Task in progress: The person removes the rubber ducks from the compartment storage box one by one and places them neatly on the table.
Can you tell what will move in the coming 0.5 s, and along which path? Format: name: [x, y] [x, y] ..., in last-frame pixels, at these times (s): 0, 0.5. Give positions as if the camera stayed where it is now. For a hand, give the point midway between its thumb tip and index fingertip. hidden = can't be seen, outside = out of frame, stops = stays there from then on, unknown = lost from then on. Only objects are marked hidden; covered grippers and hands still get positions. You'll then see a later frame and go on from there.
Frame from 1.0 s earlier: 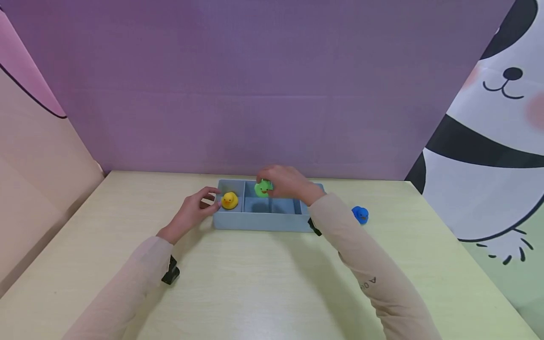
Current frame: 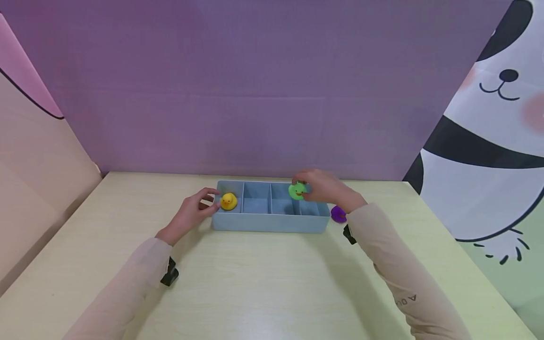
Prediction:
green rubber duck: [298, 191] [321, 190]
right hand: [307, 192] [329, 190]

